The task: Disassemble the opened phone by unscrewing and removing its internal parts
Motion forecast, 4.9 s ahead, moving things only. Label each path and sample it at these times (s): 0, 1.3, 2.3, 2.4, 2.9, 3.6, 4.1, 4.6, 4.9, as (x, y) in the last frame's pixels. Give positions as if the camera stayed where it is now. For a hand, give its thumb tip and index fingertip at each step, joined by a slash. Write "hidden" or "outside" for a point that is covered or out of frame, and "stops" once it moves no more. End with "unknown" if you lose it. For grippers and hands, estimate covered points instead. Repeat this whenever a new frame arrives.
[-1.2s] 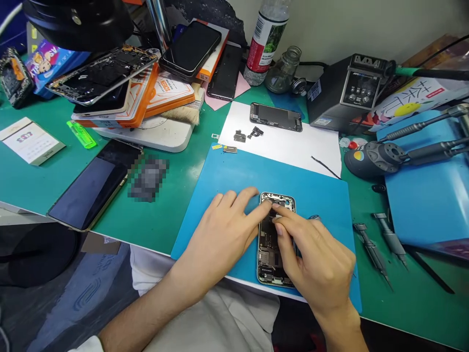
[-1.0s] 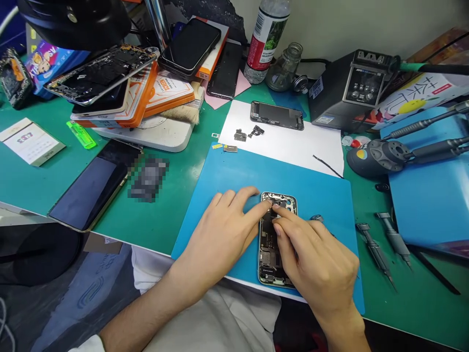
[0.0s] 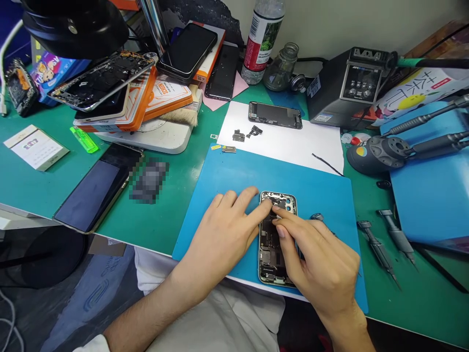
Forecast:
right hand: (282, 226)/(275, 220) (274, 226)/(271, 219) (280, 228)/(276, 221) (280, 229)/(275, 222) (281, 228)/(279, 222) (280, 227)/(278, 221) (278, 224)/(276, 220) (292, 230)/(284, 226) (284, 227)/(277, 227)

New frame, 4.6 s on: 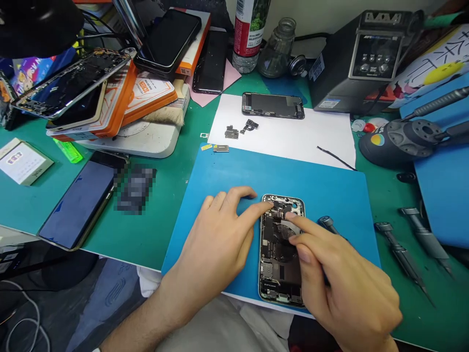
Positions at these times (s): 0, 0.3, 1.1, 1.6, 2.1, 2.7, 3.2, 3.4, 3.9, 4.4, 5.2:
opened phone chassis: (283, 250) (283, 250) (283, 250) (283, 250) (283, 250) (283, 250) (283, 250) (283, 250) (283, 250) (288, 251) (289, 258)
left hand: (245, 216)/(270, 202) (246, 216)/(270, 203) (247, 214)/(268, 203) (252, 226)/(275, 212) (258, 223)/(280, 209) (260, 220)/(284, 204) (234, 201)/(236, 202) (260, 234)/(270, 218) (286, 246)/(278, 214) (280, 241)/(275, 217) (261, 236)/(335, 252)
right hand: (294, 238)/(285, 235) (285, 236)/(277, 236) (277, 233)/(270, 228) (335, 231)/(317, 231) (321, 233)/(307, 228) (308, 232)/(295, 222) (412, 245)/(358, 227) (393, 238)/(345, 216) (381, 234)/(343, 210) (286, 153)/(292, 132) unknown

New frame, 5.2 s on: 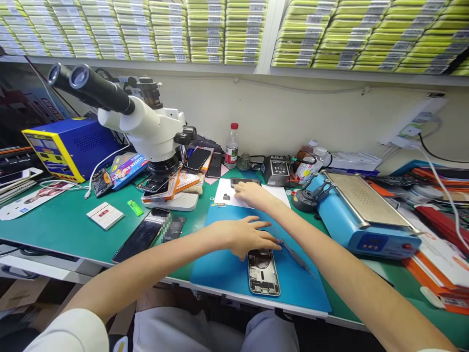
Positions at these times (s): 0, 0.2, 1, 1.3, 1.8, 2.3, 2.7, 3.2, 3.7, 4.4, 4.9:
opened phone chassis: (262, 264) (262, 265) (262, 251) (255, 251) stops
small black flex-cable module: hidden hidden (244, 194) (245, 197) (247, 203) (245, 219) (239, 234) (239, 240) stops
left hand: (245, 250)/(280, 252) (248, 250)/(278, 248) (267, 271)/(251, 241) (246, 224)/(239, 212) (237, 210)/(237, 197) (241, 219)/(244, 215) (236, 229)/(239, 229) (232, 228)/(237, 227) (235, 233)/(236, 236) (239, 237)/(237, 238) (239, 238)/(236, 236)

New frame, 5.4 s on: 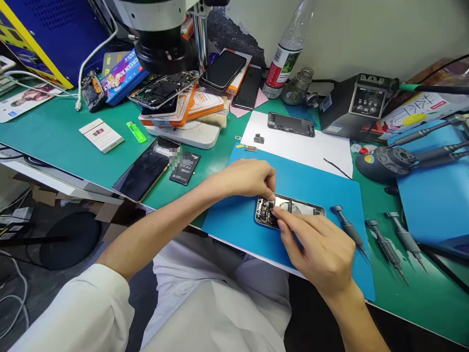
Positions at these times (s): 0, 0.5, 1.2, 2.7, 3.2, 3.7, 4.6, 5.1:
right hand: (281, 220)/(277, 210) (277, 218)/(268, 211) (286, 221)/(271, 212) (296, 223)/(284, 215) (286, 224)/(276, 217) (284, 225)/(271, 216) stops

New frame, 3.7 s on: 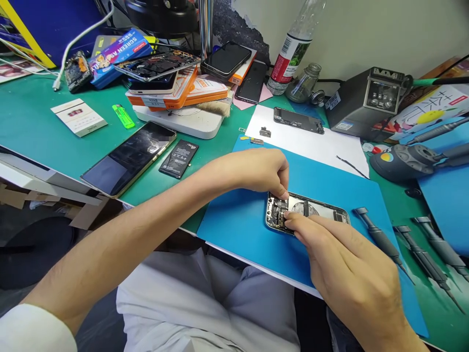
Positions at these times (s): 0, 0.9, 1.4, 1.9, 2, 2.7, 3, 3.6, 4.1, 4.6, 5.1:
opened phone chassis: (307, 217) (307, 217) (307, 217) (307, 217) (307, 217) (307, 217) (307, 217) (308, 212) (283, 219) (273, 208) (273, 198)
left hand: (284, 198)/(280, 194) (283, 197)/(280, 194) (284, 197)/(279, 194) (284, 198)/(280, 194) (284, 198)/(279, 194) (288, 201)/(282, 194) (291, 201)/(282, 194) (286, 196)/(280, 184) (313, 259)/(306, 199) (278, 224)/(303, 197) (272, 199)/(311, 177)
right hand: (303, 230)/(290, 218) (301, 229)/(290, 218) (302, 229)/(287, 217) (302, 228)/(286, 219) (306, 227)/(289, 223) (317, 232)/(294, 218) (329, 232)/(323, 203) (306, 230)/(327, 196) (384, 229)/(340, 209) (388, 234)/(339, 213) (388, 235)/(338, 213)

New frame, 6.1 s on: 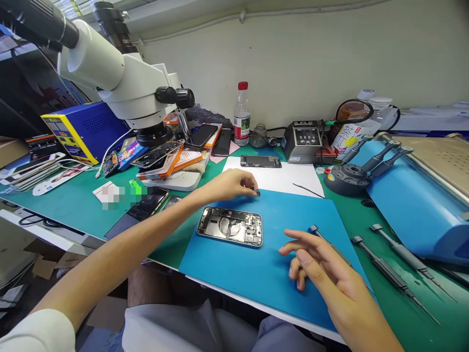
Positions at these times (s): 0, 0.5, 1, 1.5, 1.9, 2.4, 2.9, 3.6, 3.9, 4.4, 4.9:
small metal shield plate: (257, 193) (265, 201) (265, 200) (270, 200) (274, 194) (286, 192) (282, 198) (281, 201) (276, 200) (271, 200) (261, 228)
left hand: (255, 193)/(254, 190) (263, 203)/(266, 201) (261, 202)/(262, 199) (255, 198)/(263, 198) (256, 189)/(262, 191) (225, 151)/(227, 159) (232, 178)/(231, 183) (237, 193)/(237, 196) (237, 190)/(237, 191) (234, 247)/(236, 217) (259, 225)/(266, 217)
right hand: (299, 244)/(283, 234) (295, 240)/(283, 232) (269, 200)/(267, 200) (275, 200)/(276, 205) (274, 194)/(280, 200) (287, 190)/(287, 192) (287, 194)/(283, 196) (282, 196)/(279, 197) (275, 191)/(276, 190) (272, 194)/(272, 197) (264, 215)/(261, 220)

